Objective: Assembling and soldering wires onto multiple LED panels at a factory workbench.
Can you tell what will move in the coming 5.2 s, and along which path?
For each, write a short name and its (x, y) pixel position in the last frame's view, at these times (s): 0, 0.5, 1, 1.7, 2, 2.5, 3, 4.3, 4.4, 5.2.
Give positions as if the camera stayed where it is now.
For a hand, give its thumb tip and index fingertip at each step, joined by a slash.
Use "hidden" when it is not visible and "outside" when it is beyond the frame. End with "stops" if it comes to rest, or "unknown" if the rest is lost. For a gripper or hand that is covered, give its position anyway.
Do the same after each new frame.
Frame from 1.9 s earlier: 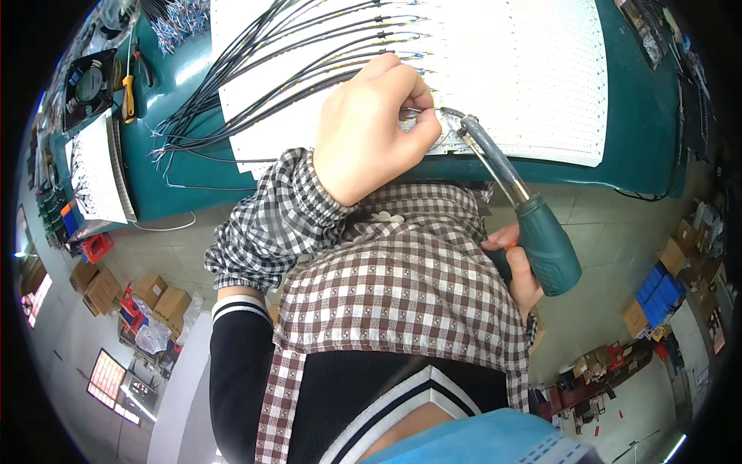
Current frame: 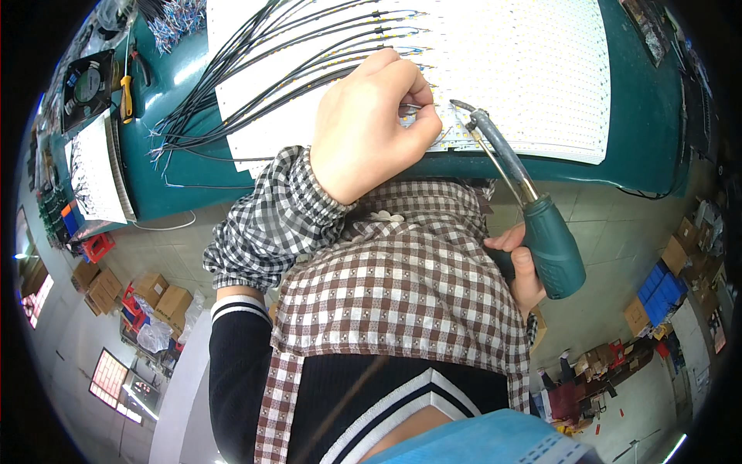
green soldering gun: (548, 235) (559, 235) (564, 235) (568, 228) (567, 229) (567, 230) (567, 233) (573, 241) (568, 241) (544, 250)
right hand: (516, 250)/(506, 238) (530, 249)/(527, 212) (542, 249)/(539, 201) (550, 243)/(543, 194) unknown

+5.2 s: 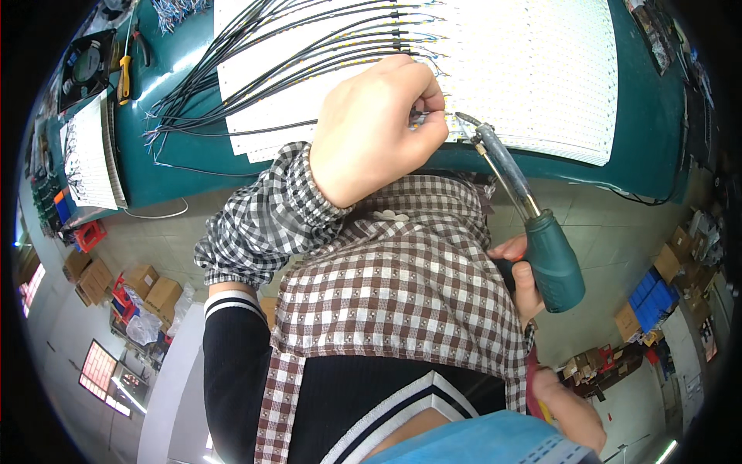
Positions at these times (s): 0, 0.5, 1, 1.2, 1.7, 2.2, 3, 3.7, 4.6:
green soldering gun: (547, 246) (546, 244) (560, 244) (588, 250) (716, 202) hidden hidden hidden hidden
black pouch with strap: hidden hidden hidden hidden hidden hidden (412, 228) (437, 259) (494, 298)
left hand: (433, 114)/(425, 106) (433, 113)/(427, 106) (433, 109)/(426, 102) (434, 112)/(425, 104) (414, 117)/(407, 107) (400, 94)/(396, 81) (380, 89)/(381, 41) (382, 69)/(379, 24) (392, 79)/(387, 39)
right hand: (520, 266)/(510, 247) (516, 263)/(507, 248) (525, 266)/(524, 240) (571, 264)/(567, 213) (683, 122)/(670, 102) (649, 158)/(641, 153) (403, 224)/(408, 235) (446, 261)/(448, 261) (498, 323)/(509, 299)

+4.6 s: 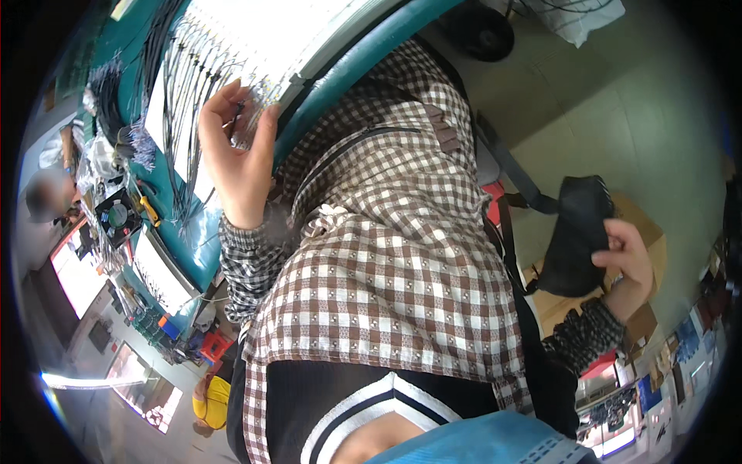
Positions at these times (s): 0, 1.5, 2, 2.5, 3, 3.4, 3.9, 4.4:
white LED panel with attached black wires: (243, 52) (243, 52) (238, 68) (234, 97) (286, 79) (309, 77) (361, 66) (339, 66)
left hand: (271, 108)/(238, 88) (227, 156)/(190, 130) (271, 211)/(221, 176) (221, 247)/(194, 221) (263, 242)/(195, 184) (248, 236)/(217, 191) (236, 226)/(227, 204) (236, 219)/(223, 198)
right hand: (592, 263)/(595, 228) (516, 176)/(516, 183) outside (195, 59)/(190, 47) unknown

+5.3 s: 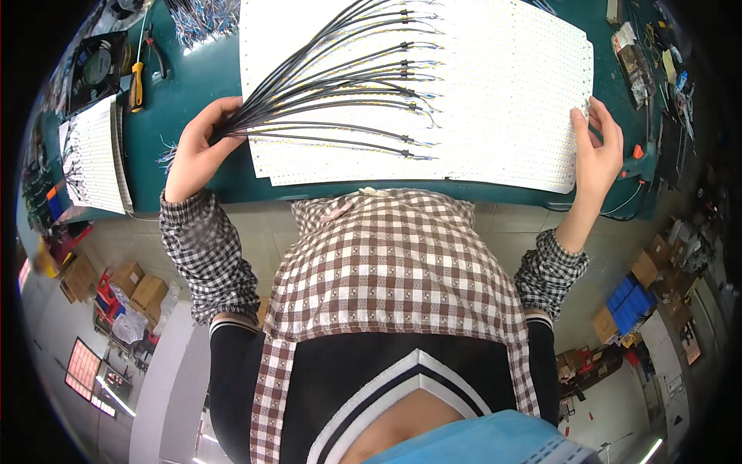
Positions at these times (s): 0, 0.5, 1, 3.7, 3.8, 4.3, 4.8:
white LED panel with attached black wires: (435, 87) (430, 78) (422, 60) (147, 76) stops
left hand: (237, 133)/(242, 103) (252, 131)/(239, 115) (220, 150)/(202, 130) (124, 112)/(115, 136) (125, 109)/(116, 132) outside unknown
right hand: (576, 112)/(591, 101) (578, 114)/(591, 103) (584, 104)/(594, 90) (189, 82)/(200, 87) (194, 81)/(209, 89) outside outside

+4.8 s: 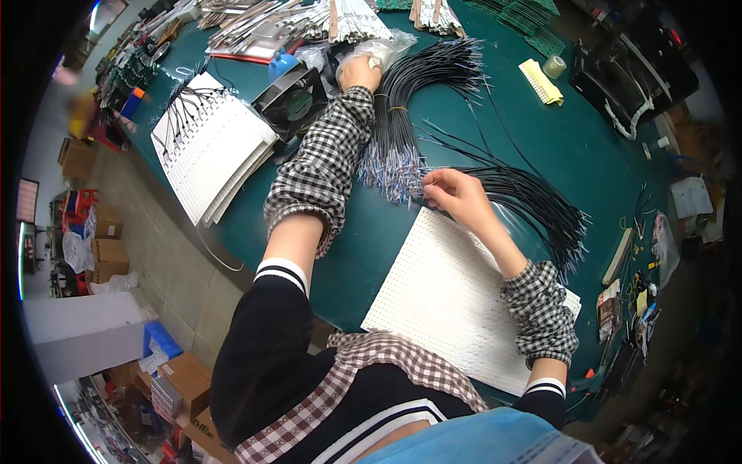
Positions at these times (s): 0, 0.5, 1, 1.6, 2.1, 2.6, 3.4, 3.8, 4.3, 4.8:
left hand: (370, 66)/(370, 61) (363, 69)/(360, 61) (373, 57)/(369, 52) (356, 65)/(349, 64) (373, 67)/(343, 50) (373, 60)/(345, 51) (380, 56)/(363, 35) (371, 42)/(357, 36) (361, 45)/(354, 42) (354, 35)/(355, 34)
right hand: (428, 189)/(426, 183) (422, 194)/(417, 189) (420, 198)/(417, 193) (417, 200)/(412, 195) (416, 202)/(411, 198) (417, 201)/(413, 197) (424, 199)/(420, 193) (427, 198)/(423, 193) unknown

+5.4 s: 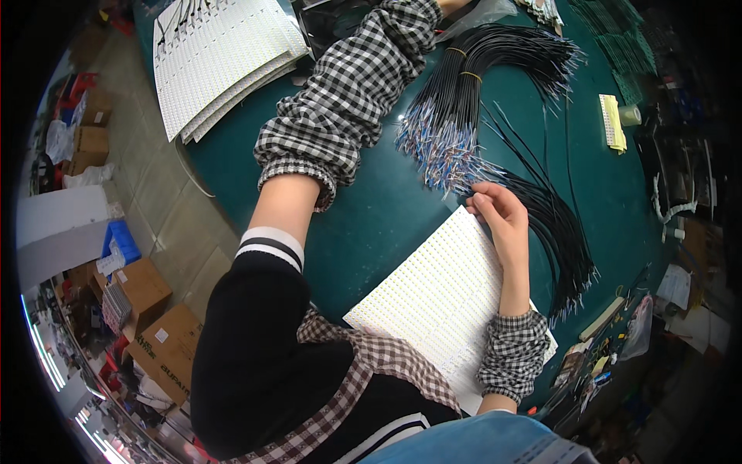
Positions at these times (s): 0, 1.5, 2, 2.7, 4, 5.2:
green soldering gun: (537, 416) (537, 416) (537, 416) (530, 419) outside (524, 459)
handful of black wires: hidden hidden (539, 189) (563, 202) (558, 192) (489, 277)
left hand: outside (472, 260)/(495, 231) (529, 202)/(550, 179) (561, 207)/(564, 198) (565, 211)/(565, 201) (484, 282)/(492, 277)
right hand: (478, 196)/(475, 187) (500, 360)/(520, 359) (495, 371)/(513, 367) (517, 409)/(508, 422) outside (524, 449)/(531, 444)

